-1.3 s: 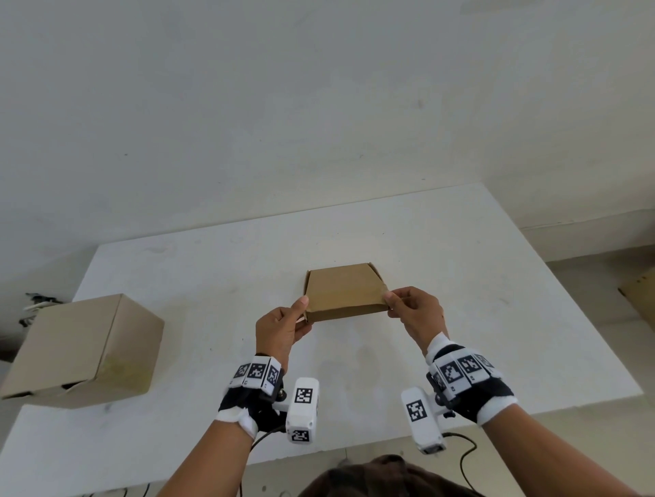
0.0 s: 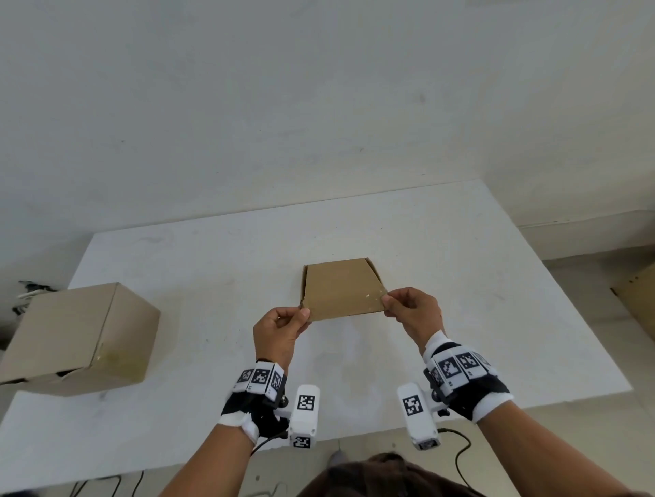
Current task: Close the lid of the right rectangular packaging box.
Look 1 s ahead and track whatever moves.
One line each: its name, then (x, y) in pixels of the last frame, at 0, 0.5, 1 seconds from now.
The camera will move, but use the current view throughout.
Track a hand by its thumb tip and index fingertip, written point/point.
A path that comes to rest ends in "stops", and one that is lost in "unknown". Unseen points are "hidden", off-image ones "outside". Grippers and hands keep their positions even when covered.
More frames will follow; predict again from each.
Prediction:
flat brown cardboard packaging box: (343, 288) (344, 294) (341, 301)
left hand: (306, 312)/(301, 311) (312, 329)/(303, 313) (319, 348)/(308, 332)
right hand: (383, 298)/(386, 300) (387, 313)/(387, 305) (385, 333)/(385, 333)

